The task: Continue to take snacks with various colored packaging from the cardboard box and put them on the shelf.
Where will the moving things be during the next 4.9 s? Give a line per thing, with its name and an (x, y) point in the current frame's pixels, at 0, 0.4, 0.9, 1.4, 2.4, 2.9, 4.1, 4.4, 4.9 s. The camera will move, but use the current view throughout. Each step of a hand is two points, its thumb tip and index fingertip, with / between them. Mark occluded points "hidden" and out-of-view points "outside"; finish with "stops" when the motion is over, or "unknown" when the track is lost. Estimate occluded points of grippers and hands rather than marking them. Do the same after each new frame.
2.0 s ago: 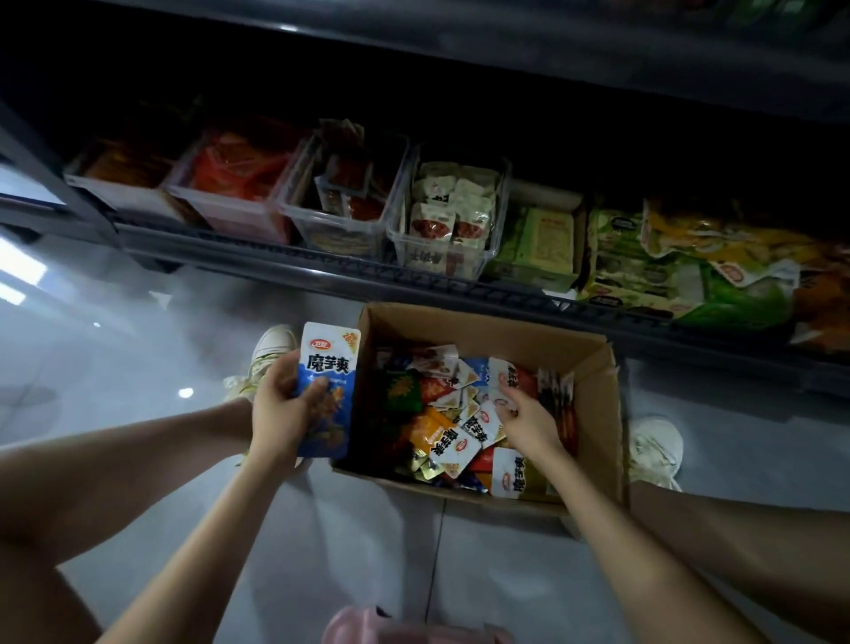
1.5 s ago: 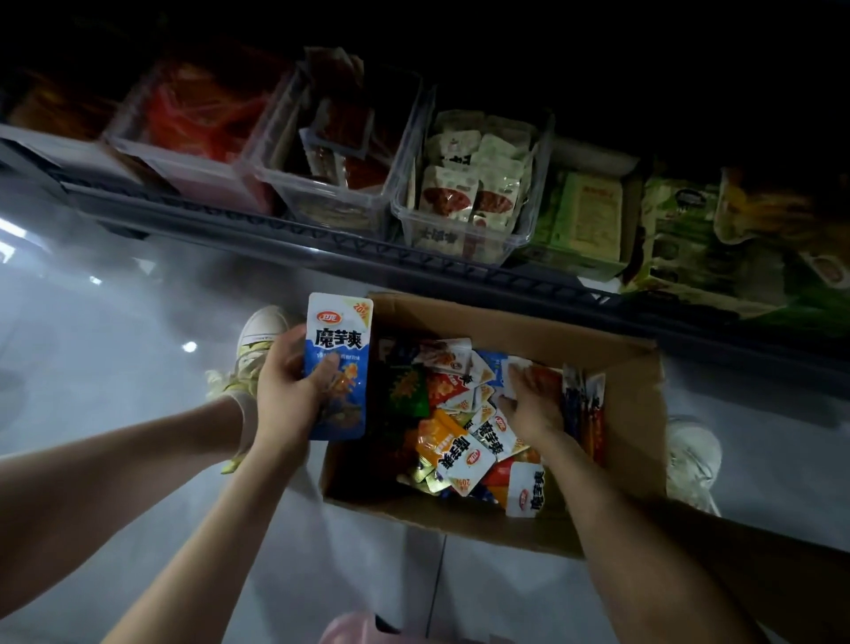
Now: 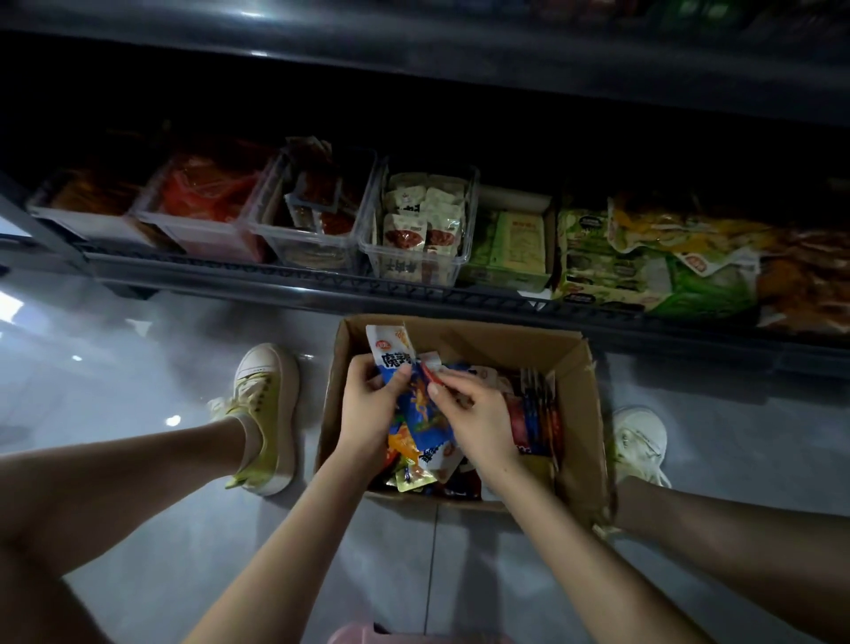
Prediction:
blue snack packet: (409, 392) (371, 411) (351, 409) (354, 406) (380, 392) (390, 361) (422, 216) (418, 184) (499, 140)
red snack packet: (438, 382) (404, 396) (382, 397) (386, 390) (416, 372) (398, 307) (496, 223) (498, 201) (556, 127)
red snack packet: hidden hidden (467, 413) (454, 419) (466, 362) (427, 338) (575, 196) (596, 199) (596, 112)
left hand: (407, 367)/(396, 361) (392, 382)/(368, 369) (371, 386)/(350, 376) (374, 379)/(354, 369) (402, 361)/(381, 348) (407, 323)/(386, 308) (467, 159)/(440, 121) (484, 124)/(457, 88) (560, 68)/(523, 19)
right hand: (430, 384)/(428, 369) (472, 402)/(460, 386) (507, 432)/(512, 400) (460, 424)/(460, 394) (469, 340)/(465, 334) (435, 360)/(421, 344) (642, 167)/(656, 145) (629, 195)/(632, 195) (594, 125)/(633, 140)

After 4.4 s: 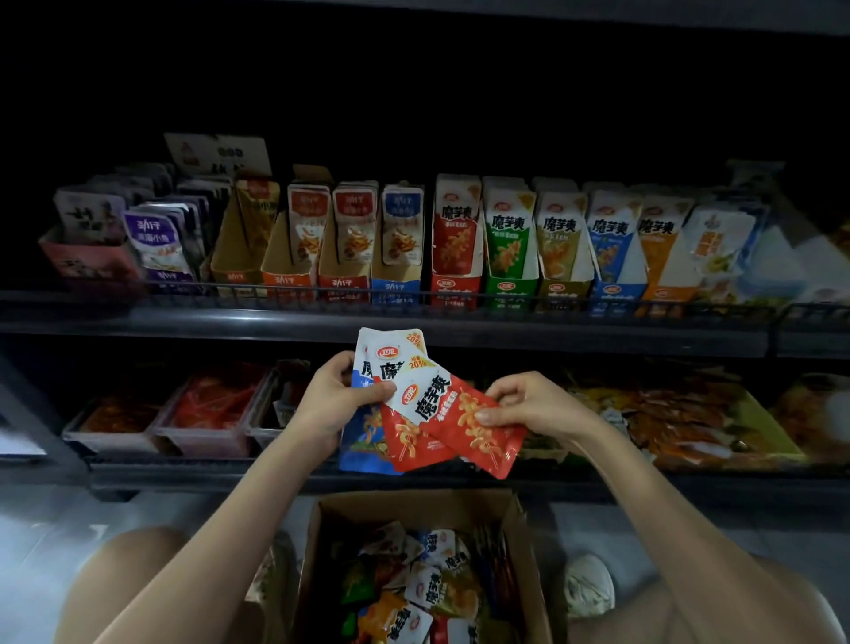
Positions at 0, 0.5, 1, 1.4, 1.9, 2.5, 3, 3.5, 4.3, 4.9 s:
blue snack packet: (364, 418) (401, 396) (411, 340) (377, 293) (373, 296) (374, 298) (375, 292) (376, 289) (381, 289) (541, 274)
red snack packet: (408, 422) (430, 386) (487, 327) (467, 196) (454, 224) (461, 247) (455, 230) (455, 236) hidden hidden
red snack packet: (460, 416) (449, 376) (503, 327) (474, 194) (455, 223) (462, 246) (456, 228) (455, 234) stops
left hand: (395, 387)/(381, 369) (425, 364)/(407, 344) (427, 323)/(411, 303) (388, 274)/(372, 259) (381, 279)/(371, 265) (383, 279)/(371, 267) (383, 272)/(370, 261) (385, 270)/(372, 256) (391, 270)/(379, 254) (510, 275)/(498, 257)
right hand: (468, 418)/(475, 413) (445, 387)/(468, 388) (506, 318)/(512, 308) (483, 189)/(491, 179) (460, 213)/(469, 221) (463, 235)/(466, 211) (470, 196)/(467, 193) (471, 204)/(473, 203) (466, 219)/(478, 194) (553, 256)/(560, 237)

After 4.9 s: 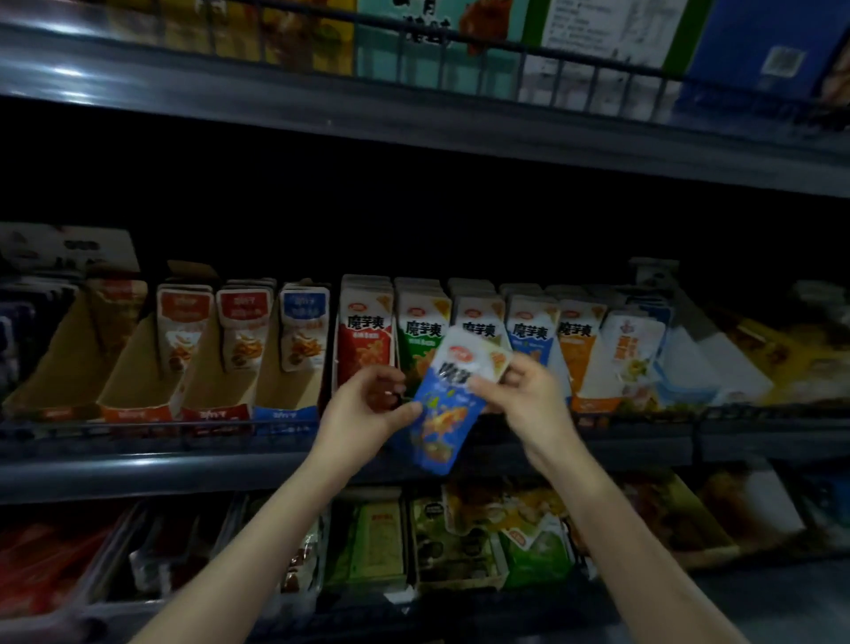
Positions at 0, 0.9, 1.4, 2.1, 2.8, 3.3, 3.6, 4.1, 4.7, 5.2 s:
blue snack packet: (456, 401) (537, 356) (529, 349) (532, 343) stops
left hand: (420, 404)/(405, 382) (396, 385)/(352, 355) (396, 385)/(351, 359) (396, 387)/(356, 364) outside outside outside outside outside outside
right hand: (468, 381)/(473, 361) (549, 345)/(551, 311) (545, 328)/(548, 311) (541, 349)/(558, 312) outside outside outside outside outside outside

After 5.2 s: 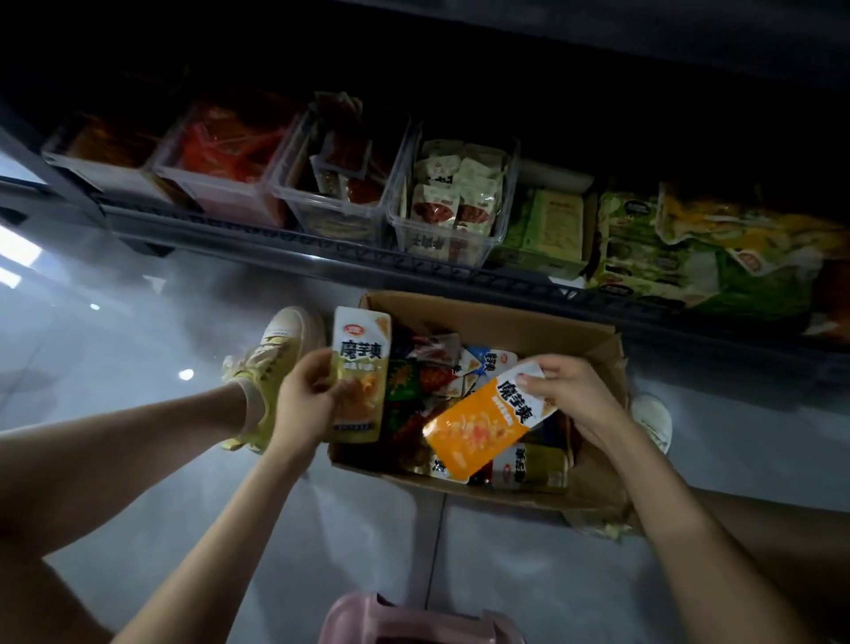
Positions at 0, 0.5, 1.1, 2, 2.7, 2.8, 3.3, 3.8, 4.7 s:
gold snack packet: (359, 374) (364, 365) (342, 359) (376, 330) (397, 315) (400, 296) (501, 153) outside outside
orange snack packet: (489, 420) (392, 396) (375, 382) (416, 389) (433, 373) (446, 362) (760, 233) outside outside
gold snack packet: hidden (492, 387) (477, 396) (437, 351) (449, 343) (464, 334) (524, 194) outside outside
left hand: (353, 376)/(347, 354) (372, 379)/(367, 373) (361, 369)/(352, 364) (404, 345)/(393, 326) (414, 321)/(419, 316) (429, 309)/(429, 299) (480, 125)/(506, 115) outside outside
right hand: (511, 379)/(508, 371) (475, 374)/(478, 359) (487, 356)/(488, 366) (445, 337)/(437, 319) (463, 333)/(474, 332) (482, 323)/(498, 327) outside outside outside

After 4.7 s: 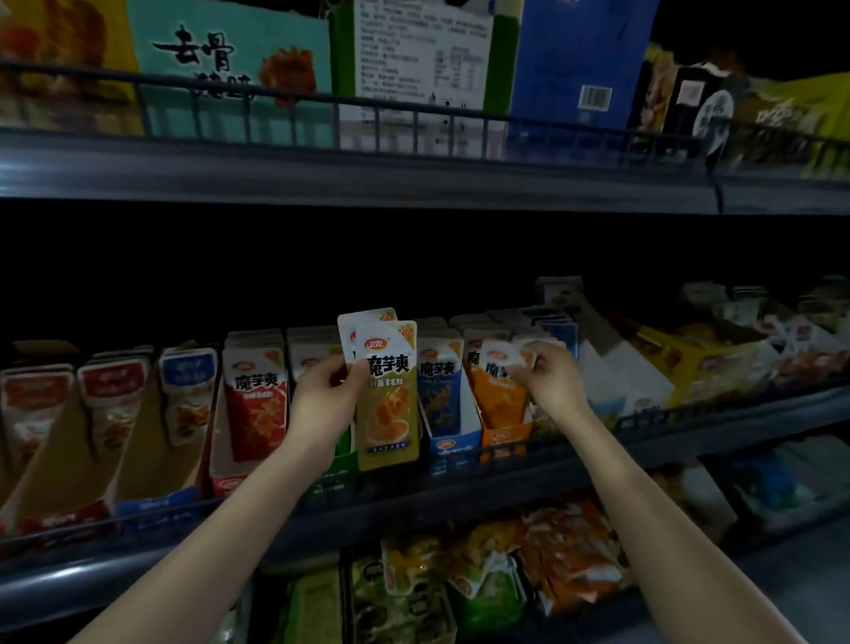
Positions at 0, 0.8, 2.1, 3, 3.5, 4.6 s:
gold snack packet: (368, 372) (370, 377) (421, 347) (387, 395) hidden hidden
gold snack packet: (386, 393) (386, 398) (423, 351) (386, 397) (380, 393) (380, 393)
left hand: (362, 354)/(368, 356) (367, 361)/(375, 367) (257, 455)/(228, 431) (254, 458)/(215, 436) (257, 461)/(213, 430) outside
right hand: (509, 365)/(514, 354) (498, 366)/(499, 338) (441, 343)/(445, 318) (397, 386)/(399, 354) (399, 393)/(398, 349) outside

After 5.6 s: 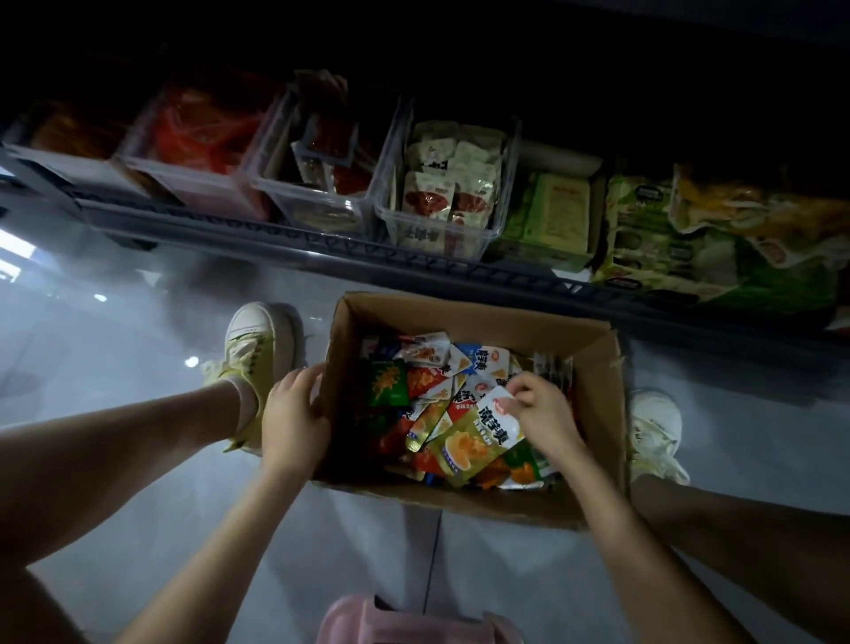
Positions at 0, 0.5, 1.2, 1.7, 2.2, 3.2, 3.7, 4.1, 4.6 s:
gold snack packet: (477, 436) (311, 395) (294, 384) (374, 376) (456, 297) outside hidden outside outside
gold snack packet: (428, 421) (428, 421) (433, 427) (537, 449) (553, 385) outside hidden outside outside
green snack packet: hidden hidden hidden (490, 392) (470, 368) (453, 179) outside outside outside
left hand: (318, 406)/(328, 364) (307, 386)/(297, 371) (285, 378)/(272, 364) (368, 366)/(366, 353) (476, 335)/(462, 320) (454, 132)/(450, 98) outside outside outside
right hand: (495, 401)/(500, 397) (461, 398)/(466, 385) (451, 409)/(452, 400) (534, 402)/(529, 394) (532, 317)/(544, 313) outside unknown

